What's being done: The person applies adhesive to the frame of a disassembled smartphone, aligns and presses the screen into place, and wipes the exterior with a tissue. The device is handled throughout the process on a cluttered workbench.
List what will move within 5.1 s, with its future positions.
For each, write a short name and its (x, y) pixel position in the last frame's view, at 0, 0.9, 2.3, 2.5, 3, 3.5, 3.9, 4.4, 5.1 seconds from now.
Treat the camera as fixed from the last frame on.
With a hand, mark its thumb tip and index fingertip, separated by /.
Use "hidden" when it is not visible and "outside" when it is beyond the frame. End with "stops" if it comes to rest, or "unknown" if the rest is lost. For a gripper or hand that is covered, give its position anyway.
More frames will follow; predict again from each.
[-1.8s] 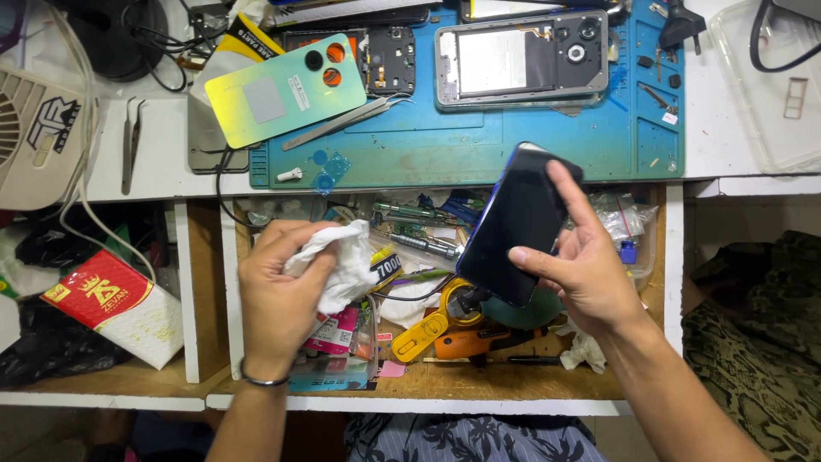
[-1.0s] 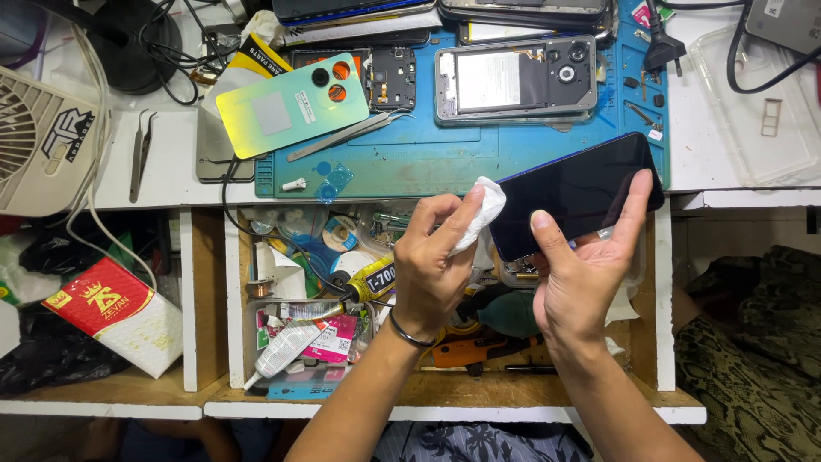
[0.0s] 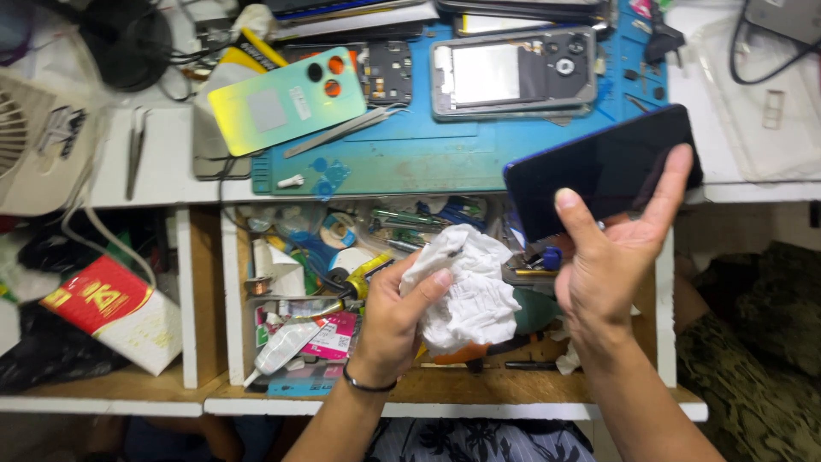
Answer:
blue-edged smartphone with black screen: (602, 172) (581, 197) (603, 198) (607, 197) (549, 211) (495, 239) stops
crumpled white tissue: (462, 290) (415, 239) (411, 269) (418, 265) (361, 241) (436, 154) (452, 153) (455, 161) (448, 149)
left hand: (449, 278)/(456, 245) (396, 235)/(387, 218) (387, 246)/(393, 226) (370, 273)/(411, 248) (382, 252)/(358, 201) (435, 162)/(444, 154) (445, 171)/(463, 158) (458, 173)/(469, 158) (440, 161)/(443, 148)
right hand: (559, 193)/(682, 150) (542, 223)/(656, 168) (560, 222)/(681, 175) (563, 223)/(686, 172) (521, 250)/(606, 166) (490, 273)/(519, 174) (494, 273)/(516, 176) (493, 277)/(512, 184) (497, 277)/(518, 186)

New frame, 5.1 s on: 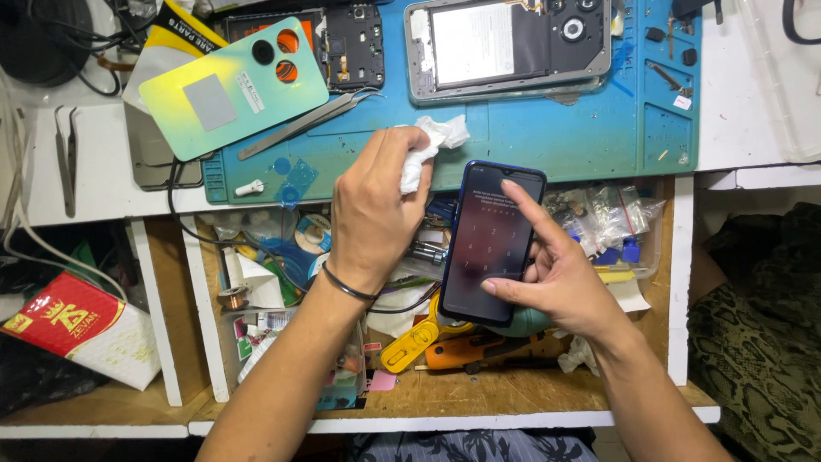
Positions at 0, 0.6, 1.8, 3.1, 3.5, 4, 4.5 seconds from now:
crumpled white tissue: (431, 146) (433, 143) (450, 162) (411, 320) (405, 167) (430, 261) (383, 206)
left hand: (423, 161)/(425, 147) (430, 151)/(439, 125) (452, 196)/(469, 166) (394, 354)/(419, 336) (393, 204)/(411, 166) (423, 286)/(443, 273) (378, 240)/(386, 211)

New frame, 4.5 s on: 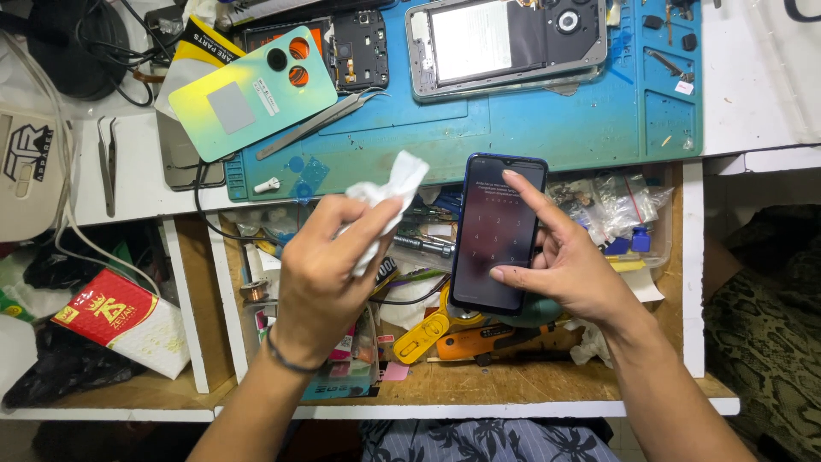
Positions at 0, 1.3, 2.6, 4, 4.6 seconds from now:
blue-edged smartphone with black screen: (499, 234) (499, 235) (499, 236) (558, 207) (534, 275)
crumpled white tissue: (387, 195) (491, 127) (437, 265) (411, 270) (407, 126)
left hand: (384, 228)/(390, 200) (475, 151)/(477, 155) (427, 303)/(449, 289) (401, 281)/(365, 255) (394, 139)/(336, 77)
right hand: (497, 277)/(509, 173) (495, 275)/(509, 172) (489, 277)/(505, 173) (526, 251)/(618, 145) (524, 330)/(566, 205)

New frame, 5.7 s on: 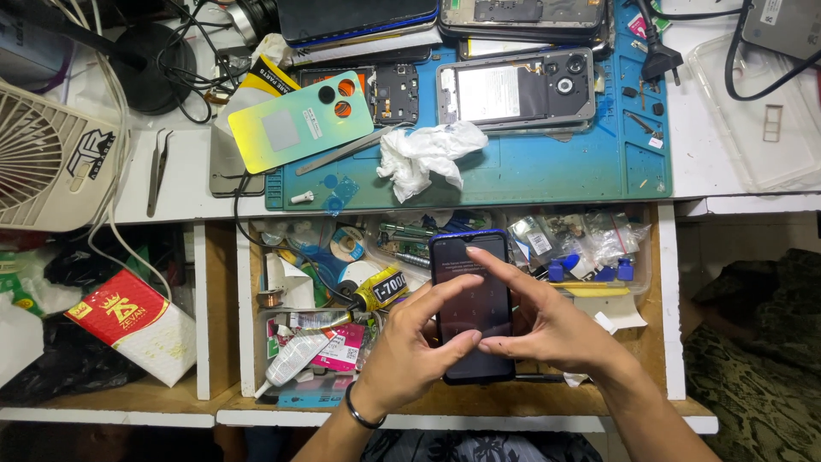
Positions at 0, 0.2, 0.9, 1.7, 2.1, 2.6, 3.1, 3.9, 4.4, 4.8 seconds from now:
blue-edged smartphone with black screen: (472, 305) (443, 293) (389, 292) (468, 317) (465, 310) (457, 295) (450, 274) (434, 245) (427, 229) (430, 209)
crumpled white tissue: (428, 155) (428, 155) (489, 165) (488, 233) (492, 228) (496, 229) (491, 240) (483, 261) (493, 275) (513, 264)
left hand: (474, 336)/(480, 280) (448, 320)/(443, 265) (397, 321)/(381, 266) (463, 344)/(482, 295) (465, 336)/(475, 286) (458, 322)/(462, 269) (454, 302)/(452, 248) (444, 272)/(432, 222) (441, 256)/(421, 204) (448, 233)/(419, 184)
right hand: (481, 344)/(468, 255) (502, 335)/(527, 205) (493, 192)/(512, 195) (529, 248)/(489, 242) (530, 254)/(494, 234) (519, 275)/(501, 240) (510, 284)/(489, 250) (507, 303)/(490, 274) (516, 314)/(498, 283) (519, 312)/(504, 282)

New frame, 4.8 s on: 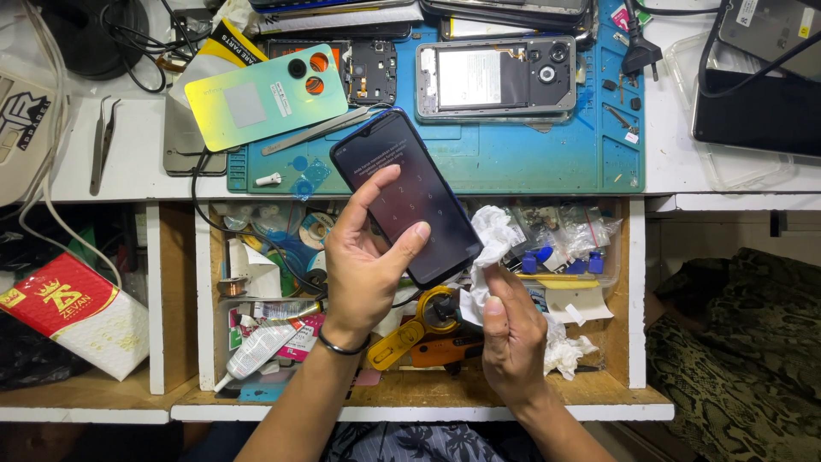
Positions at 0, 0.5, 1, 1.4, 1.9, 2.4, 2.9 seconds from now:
blue-edged smartphone with black screen: (407, 198) (415, 186) (397, 200) (423, 229) (467, 271) (480, 282) (516, 252)
crumpled white tissue: (490, 257) (484, 260) (462, 330) (489, 264) (531, 272) (531, 272) hidden
left hand: (424, 223)/(395, 170) (435, 210)/(395, 159) (407, 231)/(371, 171) (429, 266)/(415, 200) (465, 301)/(481, 244) (469, 311)/(492, 262) (466, 282)/(429, 221)
right hand: (494, 305)/(480, 275) (473, 310)/(448, 306) (486, 347)/(476, 340) (488, 301)/(489, 280) (488, 325)/(573, 210) (478, 332)/(487, 231) (493, 303)/(509, 211)

